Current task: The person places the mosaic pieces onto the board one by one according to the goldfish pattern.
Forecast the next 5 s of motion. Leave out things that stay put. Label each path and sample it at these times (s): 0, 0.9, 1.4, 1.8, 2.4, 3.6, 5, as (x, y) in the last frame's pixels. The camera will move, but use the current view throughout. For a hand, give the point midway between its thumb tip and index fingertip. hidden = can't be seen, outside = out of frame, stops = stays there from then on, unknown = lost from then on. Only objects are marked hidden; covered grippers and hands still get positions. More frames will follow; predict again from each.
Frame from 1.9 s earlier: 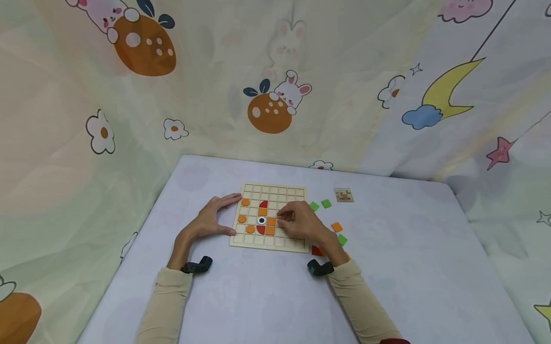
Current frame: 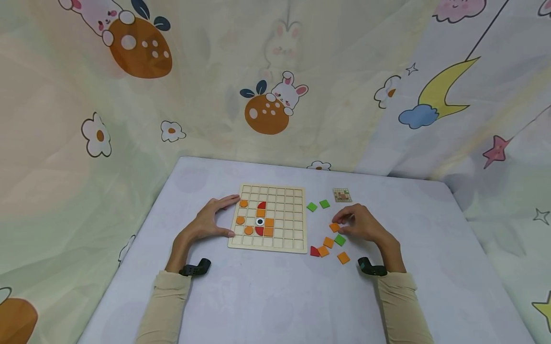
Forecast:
orange square tile: (335, 227) (324, 220) (314, 221) (303, 220) (283, 215) (272, 214) (270, 214)
right hand: (339, 228) (327, 222) (317, 222) (306, 222) (285, 217) (275, 215) (302, 208)

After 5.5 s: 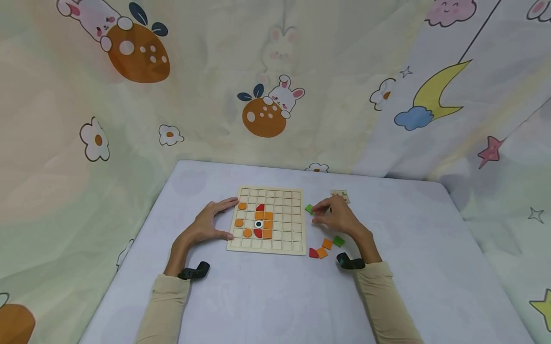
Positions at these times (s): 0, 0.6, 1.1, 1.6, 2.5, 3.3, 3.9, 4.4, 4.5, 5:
orange square tile: (327, 245) (327, 245) (327, 241) (319, 232) (290, 233) (282, 235) stops
right hand: (314, 218) (328, 238) (328, 244) (320, 235) (291, 236) (284, 237) (281, 237) (278, 237) (278, 237) (285, 234)

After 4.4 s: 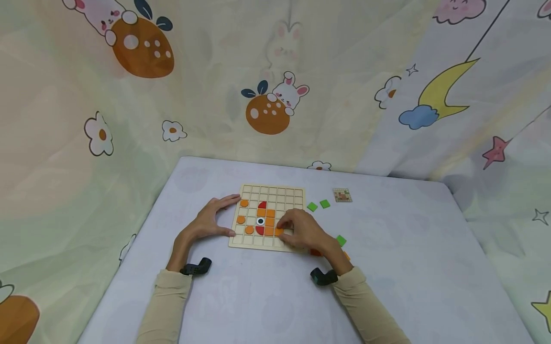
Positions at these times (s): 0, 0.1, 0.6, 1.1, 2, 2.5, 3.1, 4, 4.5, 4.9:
orange square tile: (324, 252) (324, 252) (324, 252) (324, 252) (324, 251) (325, 242) (319, 235) (307, 228) (298, 225) (292, 223)
right hand: (280, 234) (280, 234) (287, 231) (313, 241) (327, 253) (327, 245) (321, 238) (309, 230) (301, 227) (294, 224)

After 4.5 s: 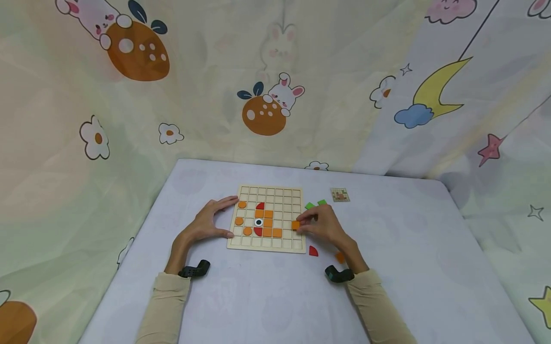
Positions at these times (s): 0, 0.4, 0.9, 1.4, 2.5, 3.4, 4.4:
orange square tile: (296, 226) (289, 224) (283, 224) (279, 223) stops
right hand: (298, 227) (292, 225) (286, 224) (282, 225) (285, 223) (320, 234) (343, 260)

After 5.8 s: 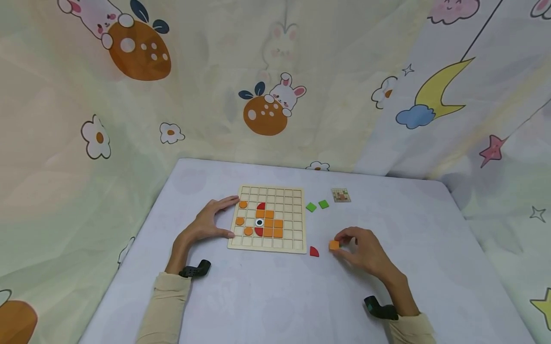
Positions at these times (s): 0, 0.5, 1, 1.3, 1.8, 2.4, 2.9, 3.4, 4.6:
orange square tile: (334, 246) (328, 239) (319, 230) (313, 226) (301, 221) (288, 216) (282, 214) stops
right hand: (337, 249) (332, 241) (321, 233) (315, 229) (304, 222) (291, 216) (285, 216) (285, 215) (303, 233)

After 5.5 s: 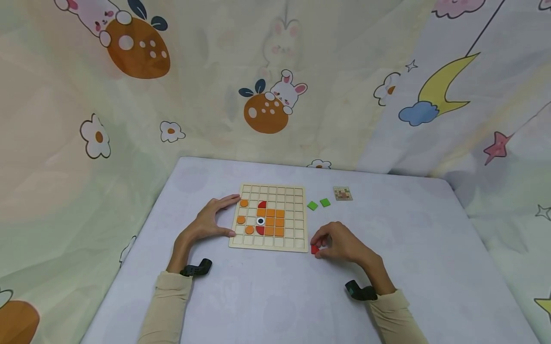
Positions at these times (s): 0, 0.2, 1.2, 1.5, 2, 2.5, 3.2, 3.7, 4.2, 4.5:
red quarter-circle tile: (315, 249) (316, 249) (301, 232) (298, 231) (293, 229) (289, 233) stops
right hand: (316, 254) (317, 253) (301, 235) (298, 234) (294, 233) (293, 236) (292, 233) (291, 233) (290, 233) (295, 223)

